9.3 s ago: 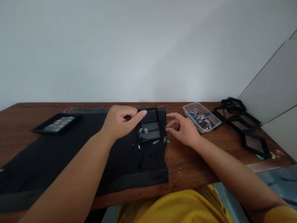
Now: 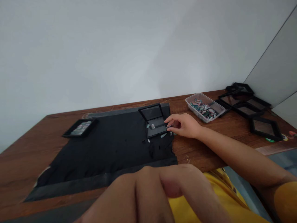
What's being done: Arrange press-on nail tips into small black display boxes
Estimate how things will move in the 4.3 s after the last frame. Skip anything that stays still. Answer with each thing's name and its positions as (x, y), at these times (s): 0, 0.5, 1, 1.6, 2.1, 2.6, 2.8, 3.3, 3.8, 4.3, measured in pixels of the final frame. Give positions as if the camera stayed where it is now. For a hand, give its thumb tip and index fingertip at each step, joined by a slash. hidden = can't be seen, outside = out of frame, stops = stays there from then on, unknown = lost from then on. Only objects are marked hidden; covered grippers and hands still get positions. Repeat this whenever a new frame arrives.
right hand: (167, 130)/(164, 124) (167, 131)/(164, 125) (166, 130)/(163, 125) (166, 131)/(163, 126) (166, 131)/(162, 125) (165, 131)/(162, 123) (162, 131)/(162, 121) (166, 127)/(164, 121) (157, 123)/(154, 122) (160, 122)/(156, 124)

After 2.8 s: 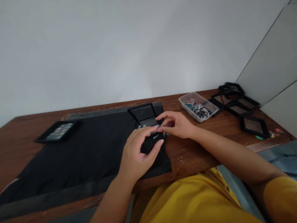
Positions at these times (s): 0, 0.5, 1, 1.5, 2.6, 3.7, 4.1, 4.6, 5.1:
left hand: (158, 136)/(159, 128) (114, 109)/(114, 114) (139, 126)/(136, 124) (141, 128)/(141, 124) stops
right hand: (155, 132)/(154, 122) (160, 128)/(157, 122) (149, 123)/(146, 122) (153, 122)/(149, 125) (148, 125)/(147, 126) (157, 121)/(152, 120) (157, 123)/(151, 123) (155, 123)/(149, 122) (153, 122)/(154, 123)

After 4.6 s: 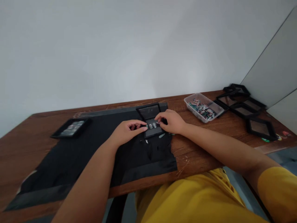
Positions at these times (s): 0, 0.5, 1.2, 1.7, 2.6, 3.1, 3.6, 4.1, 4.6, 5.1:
pale gray-green nail tip: (161, 135) (161, 135) (161, 135) (161, 135) (161, 135) (161, 135) (161, 135) (161, 135) (160, 131) (158, 128)
right hand: (160, 123)/(154, 122) (157, 122)/(159, 122) (159, 117)/(156, 121) (159, 121)/(155, 119) (159, 125)/(154, 124) (158, 125)/(156, 122) (157, 124)/(157, 123) (157, 124)/(157, 123) (155, 137)/(151, 139) (160, 136)/(161, 138)

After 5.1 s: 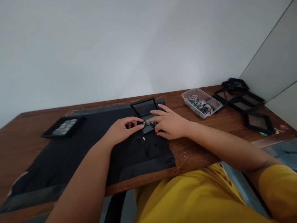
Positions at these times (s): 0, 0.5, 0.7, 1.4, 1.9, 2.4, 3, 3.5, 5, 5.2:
right hand: (158, 133)/(159, 135) (154, 120)/(154, 122) (156, 115)/(156, 117) (158, 115)/(154, 117) (157, 116)/(152, 113) (154, 119)/(153, 116) (155, 121)/(153, 119) (156, 120)/(155, 118) (157, 120)/(151, 113) (157, 121)/(152, 112)

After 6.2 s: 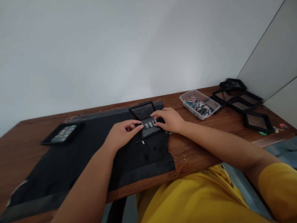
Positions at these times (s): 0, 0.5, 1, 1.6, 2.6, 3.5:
left hand: (143, 125)/(141, 124) (146, 128)/(142, 123) (146, 125)/(143, 122) (151, 125)/(147, 123) (130, 113)/(126, 118) (126, 111)/(123, 117)
right hand: (154, 123)/(149, 116) (155, 123)/(150, 117) (155, 123)/(151, 119) (155, 123)/(150, 119) (156, 122)/(156, 120) (159, 114)/(159, 115)

